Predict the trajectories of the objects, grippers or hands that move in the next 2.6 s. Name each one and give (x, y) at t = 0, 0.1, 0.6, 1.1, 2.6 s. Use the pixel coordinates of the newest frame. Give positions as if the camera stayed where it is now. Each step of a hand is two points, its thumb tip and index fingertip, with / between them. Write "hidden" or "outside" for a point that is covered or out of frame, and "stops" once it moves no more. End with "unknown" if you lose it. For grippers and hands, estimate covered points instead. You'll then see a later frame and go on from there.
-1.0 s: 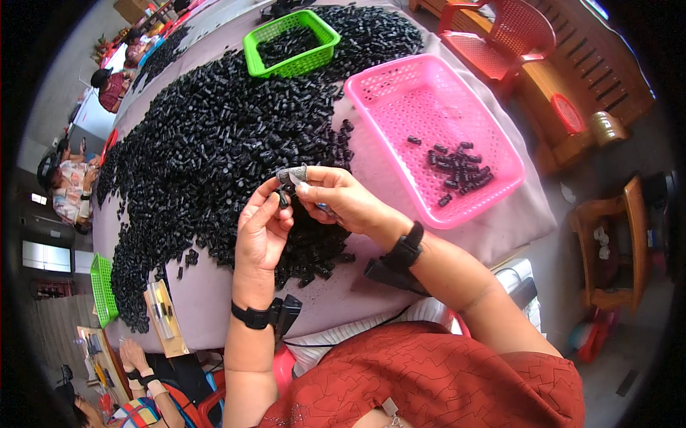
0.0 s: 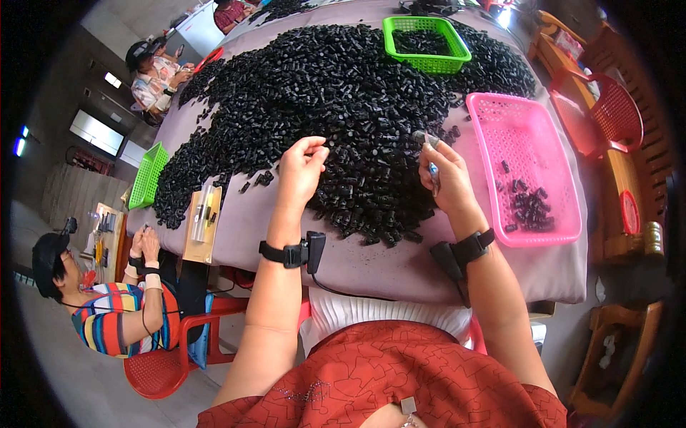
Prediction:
small trimming knife with blue handle: (432, 166) (433, 166) (428, 167) (391, 181) (379, 201)
small black plastic cap: hidden hidden (341, 150) (363, 178) (359, 195)
left hand: (329, 148)/(326, 139) (336, 151)/(331, 140) (344, 154)/(343, 143) (352, 184)/(358, 171) (349, 192)/(357, 180)
right hand: (427, 145)/(424, 149) (427, 147)/(424, 152) (422, 148)/(416, 149) (387, 181)/(373, 171) (378, 202)/(359, 192)

